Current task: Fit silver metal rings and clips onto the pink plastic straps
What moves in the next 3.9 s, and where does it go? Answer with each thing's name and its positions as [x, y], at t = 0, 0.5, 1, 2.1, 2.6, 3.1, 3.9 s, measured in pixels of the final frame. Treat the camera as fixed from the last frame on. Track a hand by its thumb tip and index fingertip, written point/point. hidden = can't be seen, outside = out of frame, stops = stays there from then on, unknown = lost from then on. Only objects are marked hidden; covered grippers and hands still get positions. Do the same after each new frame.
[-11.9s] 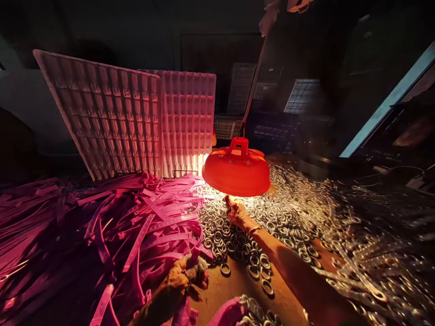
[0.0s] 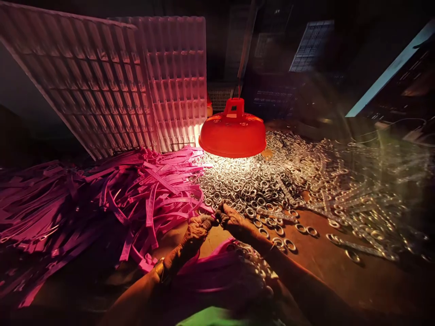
pink plastic strap: hidden [193, 258] [223, 279] hidden hidden hidden hidden
silver metal ring: [219, 216] [222, 228] hidden hidden hidden hidden hidden
right hand: [216, 213]/[219, 216] [217, 242]/[217, 233] unknown

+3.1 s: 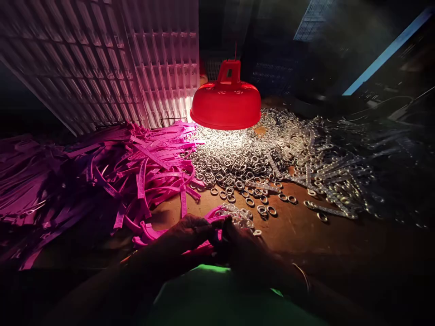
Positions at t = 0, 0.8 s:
left hand: [220, 229]/[215, 241] [220, 248]/[211, 267]
right hand: [218, 255]/[213, 228] [220, 257]/[218, 247]

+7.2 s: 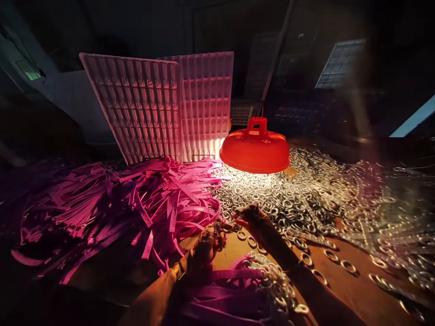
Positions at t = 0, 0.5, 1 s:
silver metal ring: [236, 215] [237, 220] [237, 225]
pink plastic strap: [216, 232] [226, 223] [226, 223]
left hand: [219, 225]/[226, 234] [228, 228]/[233, 237] [229, 227]/[232, 243]

